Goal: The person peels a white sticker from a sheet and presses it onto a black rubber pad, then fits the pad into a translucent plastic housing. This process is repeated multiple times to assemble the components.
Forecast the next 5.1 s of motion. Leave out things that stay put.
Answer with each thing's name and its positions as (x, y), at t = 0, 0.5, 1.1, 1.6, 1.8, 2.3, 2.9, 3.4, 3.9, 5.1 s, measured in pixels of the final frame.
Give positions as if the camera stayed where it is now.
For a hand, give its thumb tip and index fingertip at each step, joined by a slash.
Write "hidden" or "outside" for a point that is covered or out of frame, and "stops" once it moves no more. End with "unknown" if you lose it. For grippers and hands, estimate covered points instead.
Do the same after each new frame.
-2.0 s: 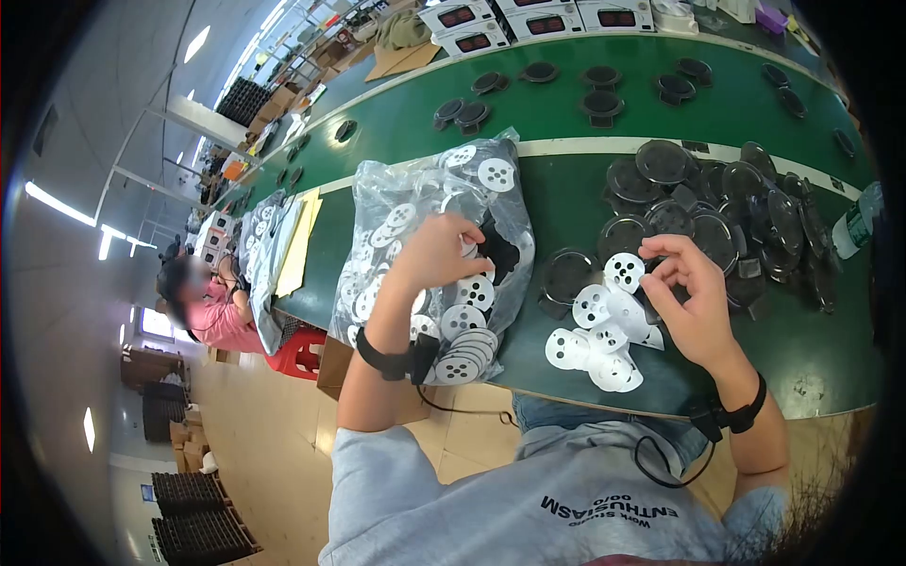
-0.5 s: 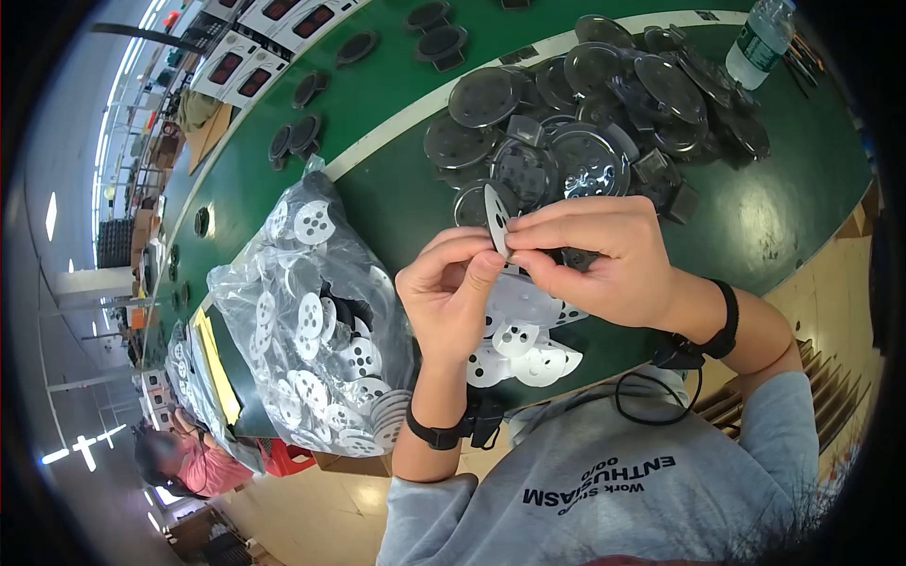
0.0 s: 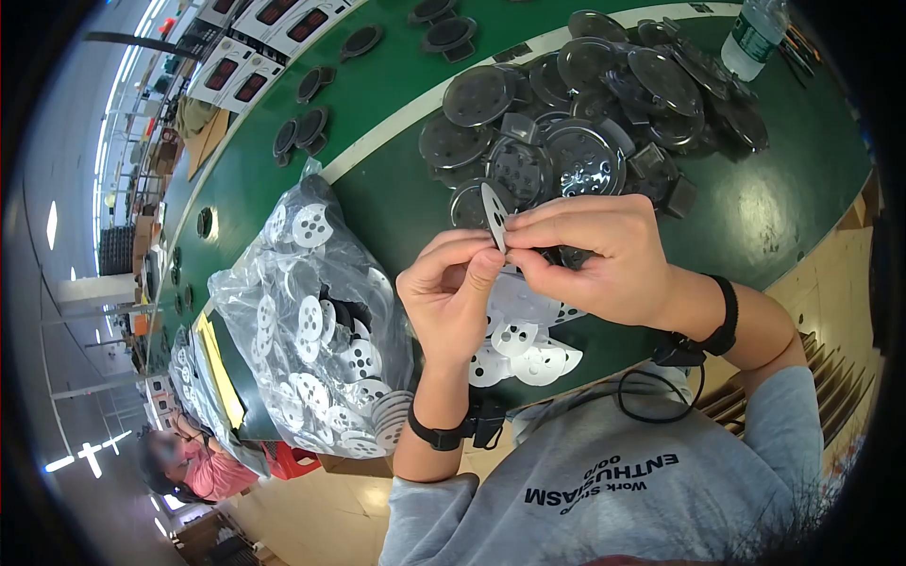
black rubber pad: (493, 219) (498, 219) (493, 217) (441, 207) (423, 204) (382, 197) (485, 224) (532, 185) (567, 155) (528, 196)
white perforated backing paper: (495, 218) (501, 218) (495, 216) (507, 203) (512, 198) (522, 187) hidden hidden hidden hidden
translucent dark plastic housing: (453, 139) (453, 139) (453, 139) (453, 139) (453, 139) (453, 139) (453, 139) (453, 139) (453, 139) (460, 201)
left hand: (495, 257)/(491, 245) (500, 251)/(501, 243) (496, 250)/(494, 242) (523, 255)/(518, 249) (517, 262)/(509, 254) (357, 217)/(362, 212) (455, 232)/(456, 188) (502, 271)/(512, 206) (438, 158)/(406, 143) (463, 231)/(450, 192)
right hand: (527, 250)/(520, 237) (536, 247)/(531, 239) (531, 250)/(523, 236) (533, 249)/(538, 244) (541, 238)/(546, 238) (546, 179)/(555, 189) (510, 284)/(480, 201) (542, 225)/(530, 136) (603, 105)/(541, 124) (571, 180)/(507, 153)

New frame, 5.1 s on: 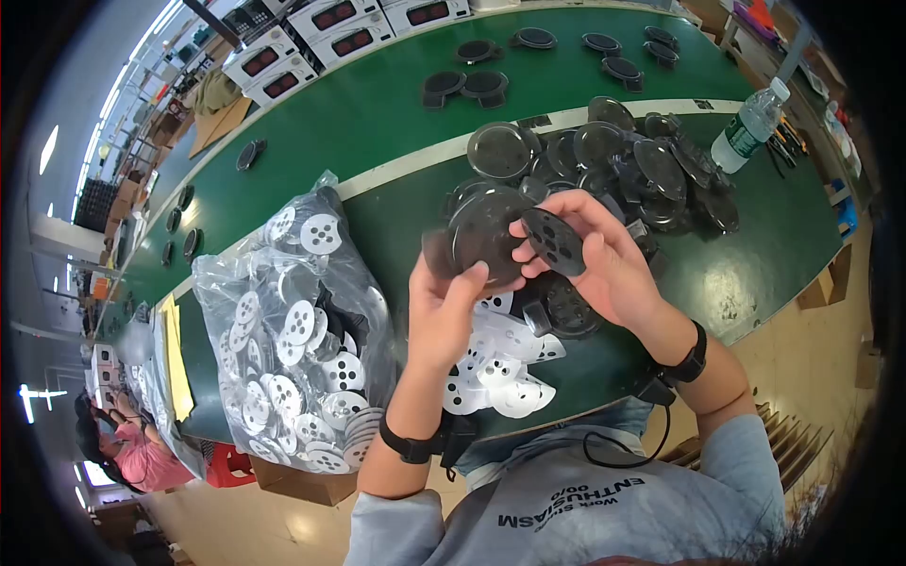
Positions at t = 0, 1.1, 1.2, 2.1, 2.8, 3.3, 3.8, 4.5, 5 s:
black rubber pad: (553, 241) (544, 238) (542, 239) (541, 243) (536, 253) (518, 266) (501, 269) (489, 267) (487, 268)
translucent dark plastic housing: (486, 238) (517, 255) (517, 255) (524, 260) (519, 262) (513, 266) (503, 259) (492, 254) (490, 255)
left hand: (485, 263)/(478, 229) (518, 295)/(499, 239) (519, 295)/(501, 237) (526, 306)/(500, 239) (490, 277)/(495, 241) (488, 270)/(489, 245) (487, 269)/(477, 265) (474, 263)/(458, 266) (468, 267)/(454, 271)
right hand: (592, 232)/(540, 205) (533, 276)/(542, 229) (532, 279)/(539, 231) (527, 285)/(534, 238) (517, 301)/(528, 241) (549, 254)/(531, 242) (540, 257)/(554, 235) (537, 258)/(549, 250) (538, 260)/(554, 249)

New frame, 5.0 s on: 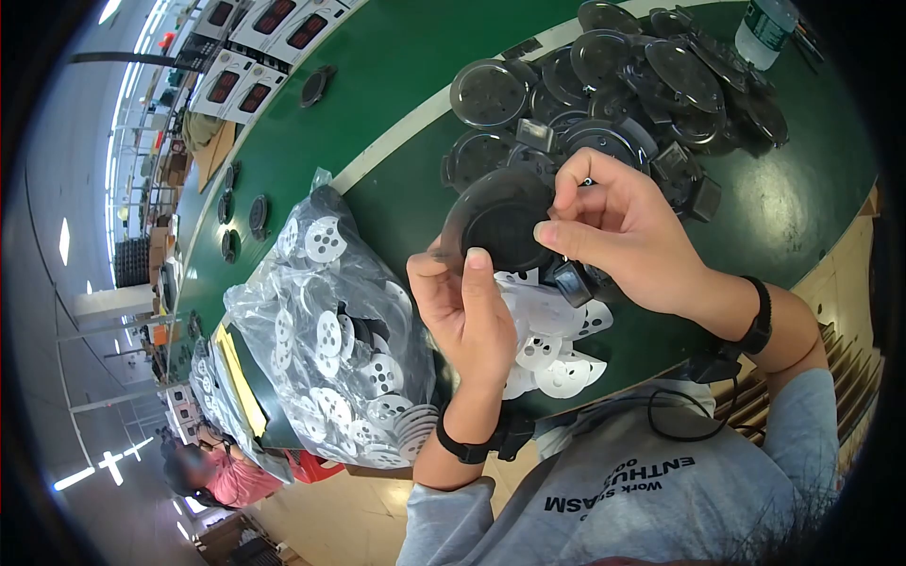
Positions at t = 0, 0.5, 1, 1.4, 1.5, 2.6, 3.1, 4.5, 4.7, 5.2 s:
black rubber pad: (505, 235) (509, 233) (518, 231) (533, 255) (525, 258) (407, 52) stops
translucent dark plastic housing: (500, 225) (503, 226) (512, 223) (528, 252) (520, 255) (408, 55) stops
black rubber pad: hidden hidden hidden hidden hidden hidden hidden (519, 263) (503, 246) (504, 247)
white perforated backing paper: hidden hidden hidden hidden hidden hidden hidden (519, 261) (503, 245) (507, 245)
left hand: (467, 255)/(451, 264) (471, 259)/(456, 262) (479, 258)/(471, 254) (485, 252)/(485, 260) (479, 255)/(477, 265) (301, 218)/(298, 212) (343, 344)/(333, 333) (474, 277)/(478, 234) (482, 284)/(470, 247) (516, 287)/(508, 264)
right hand: (546, 234)/(565, 213) (545, 228)/(575, 212) (554, 214)/(589, 189) (548, 229)/(524, 201) (540, 244)/(516, 204) (539, 282)/(534, 275) (535, 262)/(532, 258) (575, 256)/(554, 264) (571, 277)/(539, 267) (546, 278)/(530, 263)

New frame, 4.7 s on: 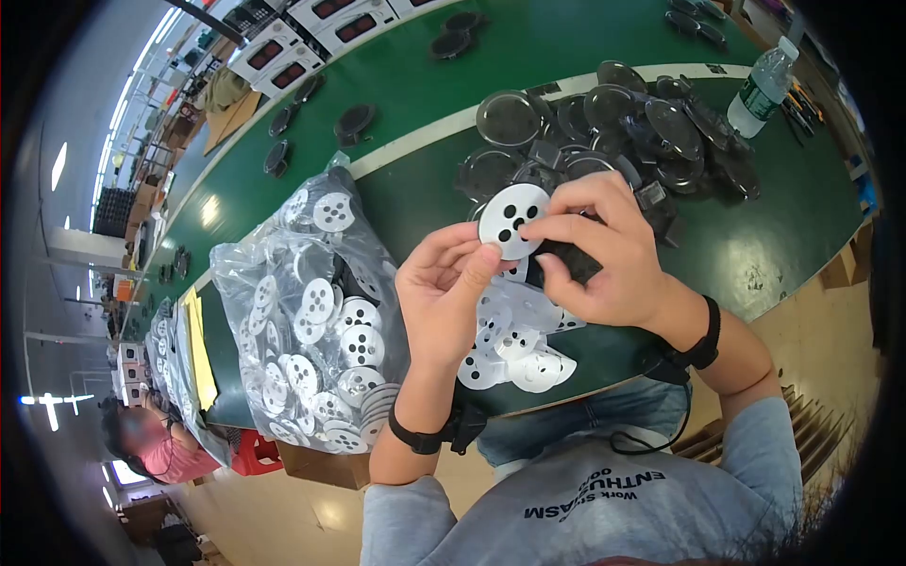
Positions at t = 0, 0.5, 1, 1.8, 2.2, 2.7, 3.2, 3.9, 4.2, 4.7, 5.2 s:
black rubber pad: (514, 222) (512, 227) (512, 225) (516, 229) (524, 234) (516, 230) (504, 250) (526, 278) (540, 264) (538, 266) (533, 268)
white perforated backing paper: (514, 221) (515, 226) (514, 224) (518, 228) (524, 228) (516, 225) (539, 227) hidden hidden hidden hidden
translucent dark plastic housing: hidden hidden hidden hidden hidden hidden hidden hidden hidden (450, 279) (379, 255)
left hand: (490, 252)/(483, 223) (515, 265)/(511, 243) (515, 261)/(513, 243) (517, 262)/(515, 244) (521, 262)/(521, 247) (512, 259)/(512, 244) (486, 255)/(481, 251) (489, 257)/(498, 244) (512, 238)/(522, 222) (457, 289)/(439, 254) (362, 239)/(355, 227)
right hand: (564, 257)/(544, 237) (543, 256)/(534, 238) (544, 255)/(536, 237) (545, 257)/(539, 241) (549, 256)/(543, 241) (548, 255)/(541, 241) (561, 246)/(572, 235) (549, 266)/(549, 251) (556, 298)/(556, 264) (548, 244)/(541, 226) (546, 297)/(518, 244)

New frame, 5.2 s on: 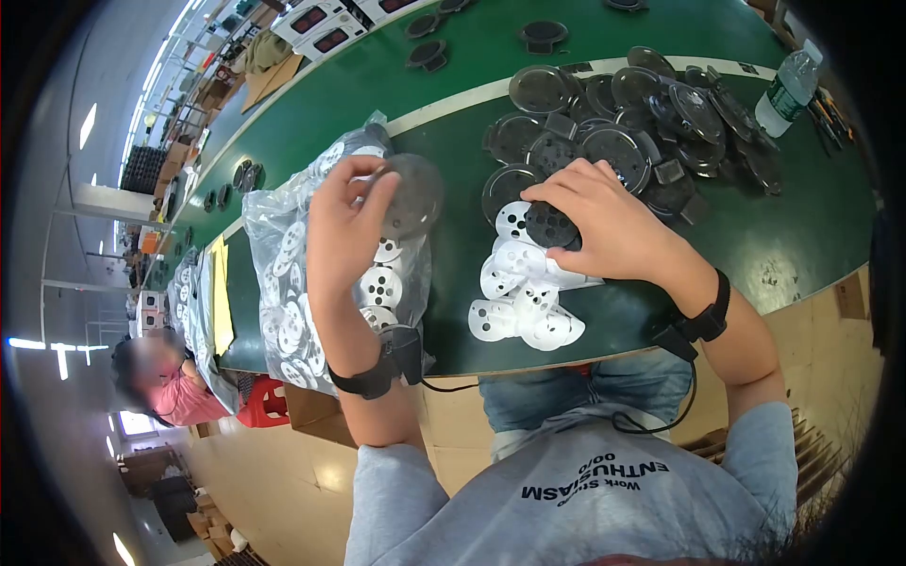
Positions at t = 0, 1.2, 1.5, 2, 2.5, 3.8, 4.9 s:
black rubber pad: (551, 224) (552, 201) (571, 174) (560, 165) (579, 162) (567, 167) (555, 182)
translucent dark plastic housing: (406, 195) (517, 165) (515, 164) (532, 167) (549, 180) (560, 199) (549, 187)
left hand: (392, 180)/(387, 170) (531, 190)/(517, 155) (504, 186)/(509, 130) (503, 173)/(503, 146) (501, 171)/(509, 155) (501, 171)/(512, 167) (500, 167)/(508, 165)
right hand: (561, 253)/(538, 199) (572, 223)/(583, 207) (591, 184)/(578, 153) (567, 213)/(560, 148) (577, 187)/(555, 141) (572, 173)/(558, 143) (563, 209)/(549, 164)

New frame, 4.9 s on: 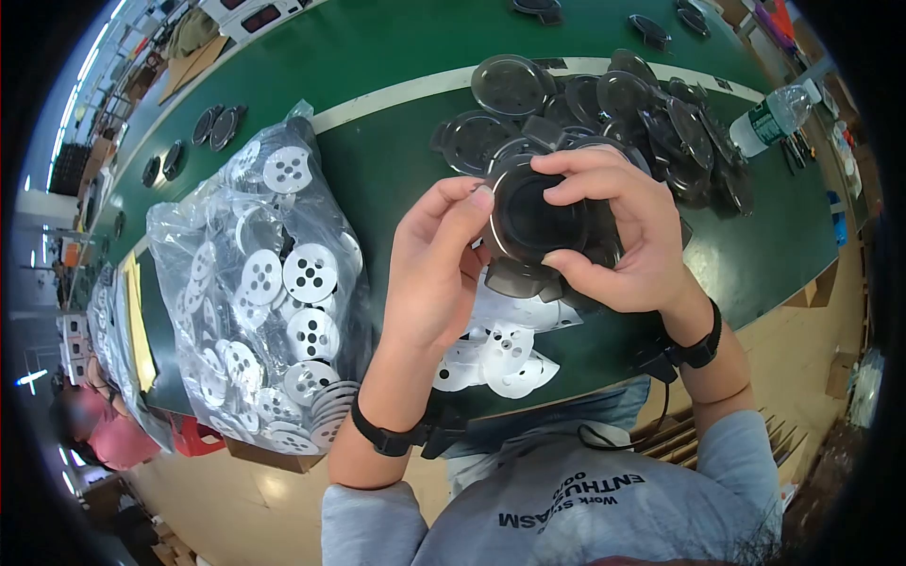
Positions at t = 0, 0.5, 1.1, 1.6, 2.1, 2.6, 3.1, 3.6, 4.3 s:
black rubber pad: (544, 211) (541, 209) (537, 218) (538, 204) (401, 72) (403, 28) stops
translucent dark plastic housing: (538, 218) (534, 212) (538, 214) (539, 203) (401, 74) (403, 29) stops
black rubber pad with white backing: (310, 272) (310, 272) (310, 272) (310, 272) (310, 272) (310, 272) (367, 275) (531, 201) (518, 204)
left hand: (481, 192)/(488, 187) (494, 202)/(484, 180) (519, 219)/(489, 204) (532, 224)/(502, 188) (380, 49)/(381, 69) (295, 301)/(274, 282) (336, 284)/(323, 279) (512, 235)/(509, 207) (512, 246)/(511, 221)
right hand: (562, 252)/(558, 197) (563, 255)/(566, 200) (573, 197)/(558, 185) (567, 207)/(552, 176) (594, 209)/(576, 173) (564, 260)/(548, 221) (545, 327)/(541, 319) (563, 243)/(563, 218) (560, 242)/(554, 227)

